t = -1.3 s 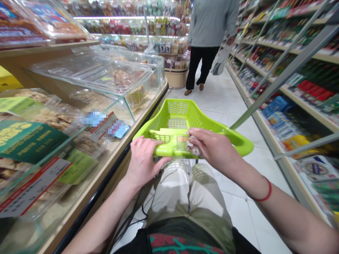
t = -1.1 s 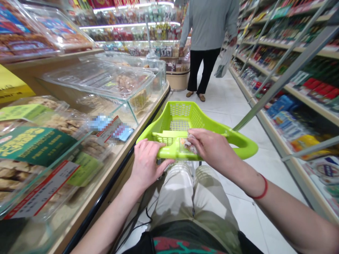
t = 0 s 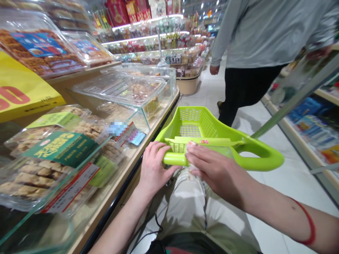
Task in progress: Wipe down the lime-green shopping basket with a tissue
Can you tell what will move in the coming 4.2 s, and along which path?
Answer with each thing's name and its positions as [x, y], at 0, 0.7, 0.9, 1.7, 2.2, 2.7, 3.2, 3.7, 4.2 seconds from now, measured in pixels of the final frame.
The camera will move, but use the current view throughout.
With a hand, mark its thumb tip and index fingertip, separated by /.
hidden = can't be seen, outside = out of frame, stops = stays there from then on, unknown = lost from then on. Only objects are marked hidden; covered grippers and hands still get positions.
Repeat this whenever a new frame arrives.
crumpled white tissue: [191, 150] [166, 163] [181, 152] [160, 159] [180, 154] [168, 153] [188, 157] [187, 156] [190, 157]
left hand: [179, 163]/[171, 149] [161, 158]/[167, 142] [161, 158]/[167, 142] [161, 155]/[159, 138] [162, 157]/[160, 139] [161, 156]/[158, 138] [161, 158]/[169, 153] [158, 158]/[167, 153] [192, 165]/[179, 152]
right hand: [194, 166]/[185, 158] [167, 159]/[163, 153] [189, 168]/[177, 159] [163, 157]/[158, 150] [190, 172]/[177, 165] [170, 176]/[160, 167] [200, 175]/[185, 172] [201, 177]/[185, 175] [190, 149]/[181, 147]

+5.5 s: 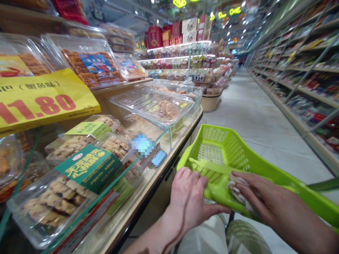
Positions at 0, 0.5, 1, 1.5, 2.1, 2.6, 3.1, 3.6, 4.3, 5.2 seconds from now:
crumpled white tissue: [239, 190] [231, 189] [271, 201] [219, 186] [280, 206] [240, 190] [289, 210] [240, 190] [272, 208] [243, 195]
left hand: [232, 214]/[206, 187] [246, 221]/[217, 190] [236, 211]/[211, 188] [222, 192]/[212, 189] [224, 198]/[211, 186] [224, 195]/[213, 187] [233, 206]/[212, 186] [224, 196]/[212, 187] [232, 204]/[212, 186] [219, 194]/[207, 183]
right hand: [239, 189]/[231, 180] [234, 183]/[228, 179] [276, 196]/[264, 186] [219, 183]/[218, 178] [283, 209]/[279, 191] [244, 208]/[233, 189] [294, 228]/[282, 206] [243, 207]/[233, 189] [274, 218]/[268, 198] [247, 203]/[241, 183]

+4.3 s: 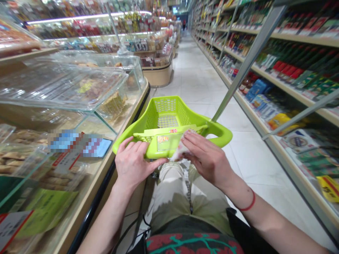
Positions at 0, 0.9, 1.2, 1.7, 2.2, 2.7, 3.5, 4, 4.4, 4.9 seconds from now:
crumpled white tissue: [182, 147] [166, 147] [157, 146] [149, 147] [146, 149] [172, 133] [174, 136] [184, 137] [186, 134] [171, 133]
left hand: [166, 158]/[150, 152] [156, 155]/[146, 151] [159, 156]/[147, 150] [155, 153]/[148, 152] [153, 153]/[148, 149] [162, 157]/[147, 151] [162, 156]/[148, 154] [175, 159]/[156, 153] [176, 156]/[157, 149] [176, 150]/[158, 145]
right hand: [184, 153]/[180, 141] [167, 152]/[165, 139] [157, 142]/[157, 142] [150, 150]/[151, 139] [146, 140]/[149, 146] [179, 130]/[180, 136] [183, 139]/[177, 134] [195, 138]/[188, 132] [196, 135]/[189, 130] [172, 133]/[172, 133]

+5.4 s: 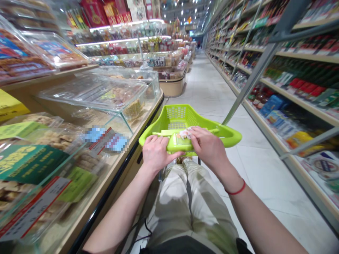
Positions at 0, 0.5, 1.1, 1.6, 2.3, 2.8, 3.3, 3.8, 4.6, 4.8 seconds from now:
crumpled white tissue: [186, 134] [171, 144] [204, 140] [193, 140] [210, 138] [221, 138] [225, 135] [183, 139] [232, 137] [212, 139]
left hand: [180, 149]/[168, 145] [174, 152]/[170, 151] [188, 164]/[175, 141] [186, 163]/[177, 141] [190, 166]/[178, 140] [187, 164]/[177, 142] stops
right hand: [192, 135]/[186, 132] [175, 147]/[170, 142] [208, 144]/[203, 138] [197, 147]/[191, 140] [211, 146]/[207, 139] [226, 143]/[220, 138] [232, 140]/[227, 135] [183, 148]/[179, 142] [241, 140]/[235, 135] [215, 146]/[210, 138]

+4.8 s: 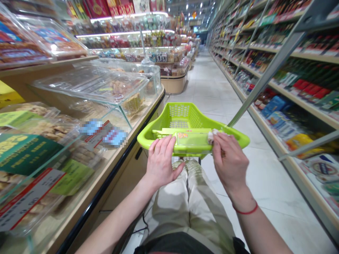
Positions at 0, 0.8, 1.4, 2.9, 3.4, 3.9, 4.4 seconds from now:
crumpled white tissue: [213, 136] [228, 136] [191, 133] [202, 130] [172, 130] [203, 129] [181, 129]
right hand: [216, 143]/[211, 136] [235, 141]/[230, 135] [189, 143]/[184, 135] [206, 138]/[201, 132] [169, 128]/[171, 136] [203, 126]/[201, 134] [173, 138]/[170, 133]

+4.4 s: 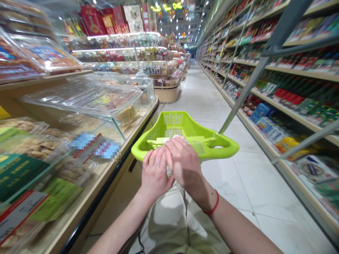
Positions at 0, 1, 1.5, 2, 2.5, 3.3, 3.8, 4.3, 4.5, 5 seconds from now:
crumpled white tissue: [174, 140] [171, 143] [199, 142] [172, 144] [203, 143] [172, 142] [171, 142] [173, 141] [177, 146] [177, 143]
right hand: [166, 149]/[164, 144] [162, 159]/[158, 148] [200, 157]/[196, 145] [172, 159]/[165, 150] [206, 154]/[201, 145] [171, 142]/[170, 144] [169, 150]/[167, 146] [170, 149]/[168, 145] [177, 162]/[172, 151] [178, 138]/[179, 141]

